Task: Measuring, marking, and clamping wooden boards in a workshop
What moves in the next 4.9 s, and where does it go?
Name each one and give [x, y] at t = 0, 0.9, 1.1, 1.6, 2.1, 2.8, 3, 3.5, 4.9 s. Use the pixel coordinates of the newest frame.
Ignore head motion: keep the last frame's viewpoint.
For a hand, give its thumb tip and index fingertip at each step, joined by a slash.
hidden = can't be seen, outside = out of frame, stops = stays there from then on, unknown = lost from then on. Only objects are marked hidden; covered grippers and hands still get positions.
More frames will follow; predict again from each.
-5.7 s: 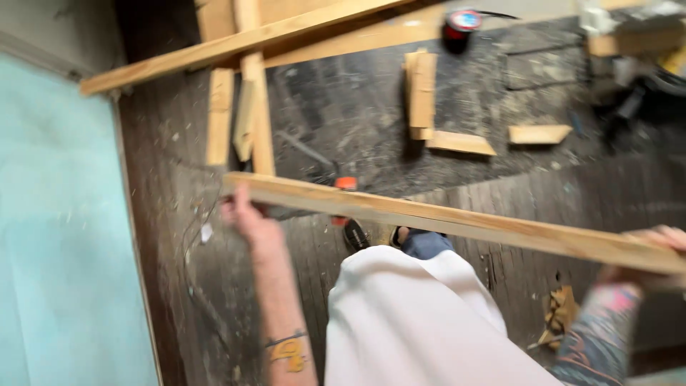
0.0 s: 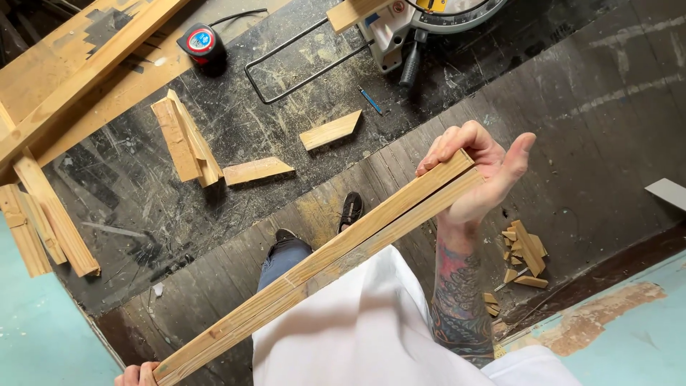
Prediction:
pair of long mitred wooden boards: [220, 338] [209, 338] [204, 342] [199, 343] [204, 332] [214, 317] [220, 311] [162, 322] outside
orange spring clamp: hidden outside outside outside outside outside outside outside [212, 300]
left hand: [161, 370]/[159, 371] [176, 360]/[149, 373] [163, 365]/[142, 373] [159, 371]/[138, 359] [148, 374]/[130, 363] [174, 361]/[157, 336] [187, 355]/[172, 323] [145, 363]/[130, 341] outside
right hand: [529, 142]/[450, 164] [518, 139]/[464, 155] [523, 144]/[466, 157] [533, 144]/[470, 158] [392, 236]/[383, 232] [446, 239]/[465, 197] [451, 201]/[455, 180] [381, 244]/[377, 225] [223, 316]/[225, 296]

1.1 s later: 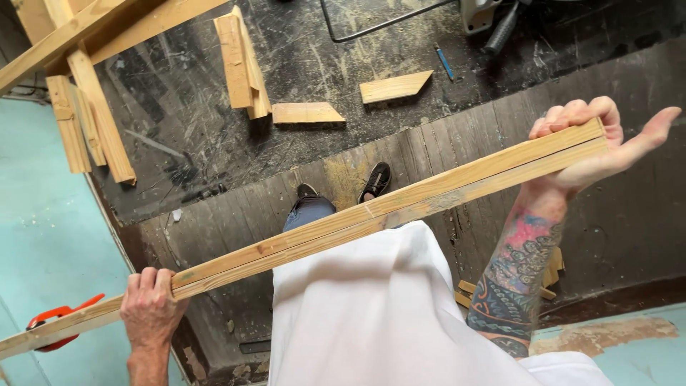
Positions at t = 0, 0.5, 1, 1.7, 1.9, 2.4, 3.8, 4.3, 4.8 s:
pair of long mitred wooden boards: [241, 266] [237, 265] [227, 259] [241, 248] [248, 243] [198, 238] outside [132, 169] [195, 225]
orange spring clamp: [58, 324] [44, 329] [41, 324] [63, 305] [7, 325] [55, 361] [238, 232] [292, 74] [281, 53]
left hand: [186, 280]/[167, 283] [181, 286]/[165, 269] [172, 285]/[157, 271] [197, 280]/[186, 252] [211, 276]/[203, 243] [176, 273]/[167, 249] outside [129, 276]/[100, 245] [165, 277]/[158, 264]
right hand: [672, 124]/[580, 130] [682, 127]/[586, 132] [471, 200]/[461, 194] [508, 221]/[552, 178] [535, 179]/[550, 156] [430, 212]/[429, 193] [248, 250]/[252, 231] [287, 89]/[308, 65] [430, 61]/[441, 55]

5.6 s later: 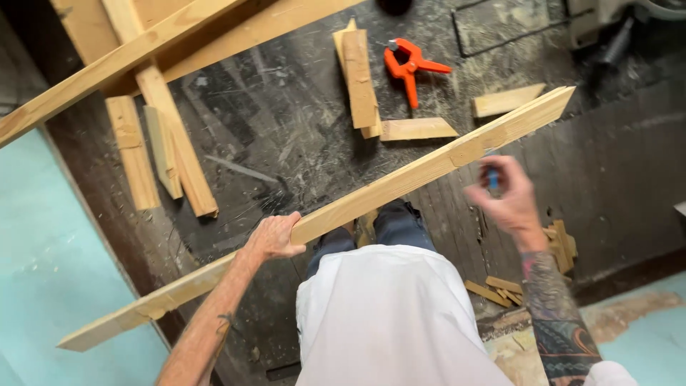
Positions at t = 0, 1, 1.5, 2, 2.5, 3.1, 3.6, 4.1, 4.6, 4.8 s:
pair of long mitred wooden boards: [322, 222] [331, 196] [336, 193] [328, 191] stops
blue pencil: [492, 178] [385, 188] [378, 196] [363, 191] [365, 191] [366, 187] [369, 191] [380, 188] stops
left hand: [305, 249]/[294, 229] [321, 214]/[318, 190] [319, 210]/[314, 192] [316, 208]/[315, 185] [322, 209]/[316, 184] stops
right hand: [472, 185]/[479, 162] [375, 190]/[370, 187] [368, 198]/[368, 190] [347, 193]/[349, 188] [346, 190]/[349, 186] [349, 187]/[352, 182] [352, 190]/[354, 187] [360, 189]/[361, 184] stops

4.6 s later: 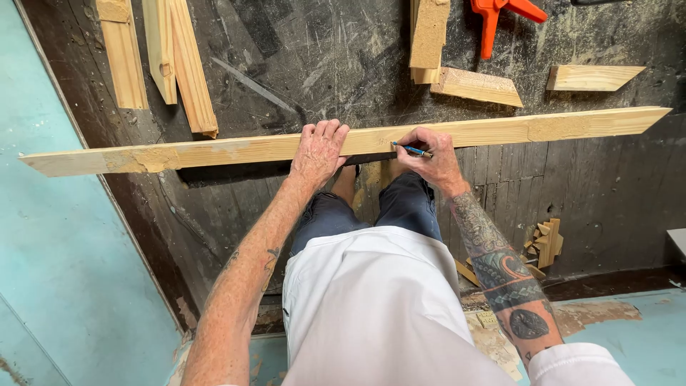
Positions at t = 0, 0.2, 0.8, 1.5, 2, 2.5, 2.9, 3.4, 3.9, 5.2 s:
pair of long mitred wooden boards: [354, 143] [354, 142] [352, 142] [346, 157] stops
blue pencil: [413, 150] [414, 149] [424, 146] [400, 146] [398, 144] [399, 146] [403, 145] [402, 147] [402, 145] [419, 141]
left hand: [346, 159]/[346, 130] [347, 158]/[346, 130] [342, 156]/[349, 130] [341, 178]/[349, 155] [343, 181]/[350, 155] stops
right hand: [397, 147]/[399, 142] [399, 148]/[401, 143] [408, 145]/[411, 138] [387, 148]/[389, 141] [382, 145]/[388, 140] [385, 144]/[390, 139] [390, 143]/[394, 139] [391, 144]/[395, 140] [389, 144]/[393, 139] [403, 141]/[402, 133]

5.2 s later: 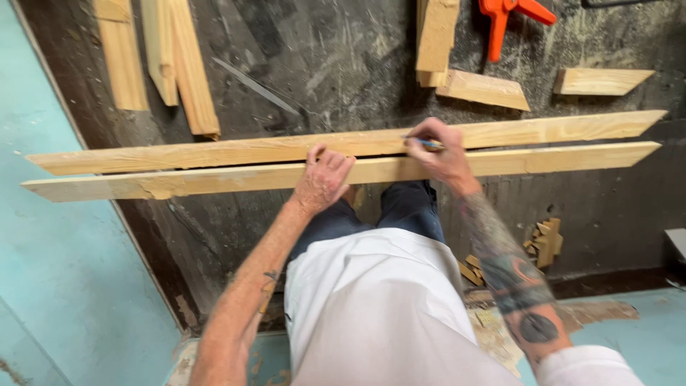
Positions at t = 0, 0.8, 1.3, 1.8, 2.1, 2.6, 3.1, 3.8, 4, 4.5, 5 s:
pair of long mitred wooden boards: [354, 158] [367, 161] [369, 151] [371, 149] [376, 145] [383, 143] [382, 143] [371, 144] [361, 146] [377, 142] [472, 267]
blue pencil: [427, 144] [467, 163] [460, 146] [456, 145] [457, 137] [458, 123] [454, 124] [411, 119] [356, 96] [395, 64] hidden
left hand: [348, 185]/[355, 160] [350, 189]/[351, 162] [344, 168]/[345, 143] [344, 167]/[348, 140] [346, 163]/[351, 138] [338, 162]/[346, 135] [337, 163]/[346, 136] [341, 162]/[351, 132] [341, 162]/[347, 133] [338, 160]/[344, 135] [361, 266]/[362, 241]
right hand: [411, 143]/[410, 135] [447, 192]/[447, 158] [438, 166]/[437, 139] [437, 164]/[438, 135] [442, 161]/[441, 129] [452, 148]/[444, 129] [449, 146]/[441, 130] [416, 127]/[419, 126] [363, 105]/[378, 112] [431, 146]/[430, 167] [608, 283]/[600, 254]

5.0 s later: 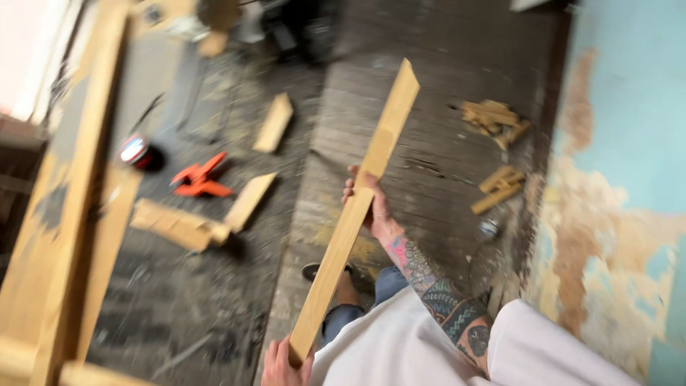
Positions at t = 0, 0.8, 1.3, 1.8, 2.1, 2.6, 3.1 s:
pair of long mitred wooden boards: [334, 263] outside outside outside outside outside outside
left hand: [313, 347]/[294, 336] [555, 275]/[561, 245] [461, 309]/[456, 289] [426, 306]/[418, 293] [437, 300]/[429, 288] [430, 302]/[424, 290] [431, 300]/[426, 290]
right hand: [363, 175]/[350, 169] outside outside outside outside outside outside

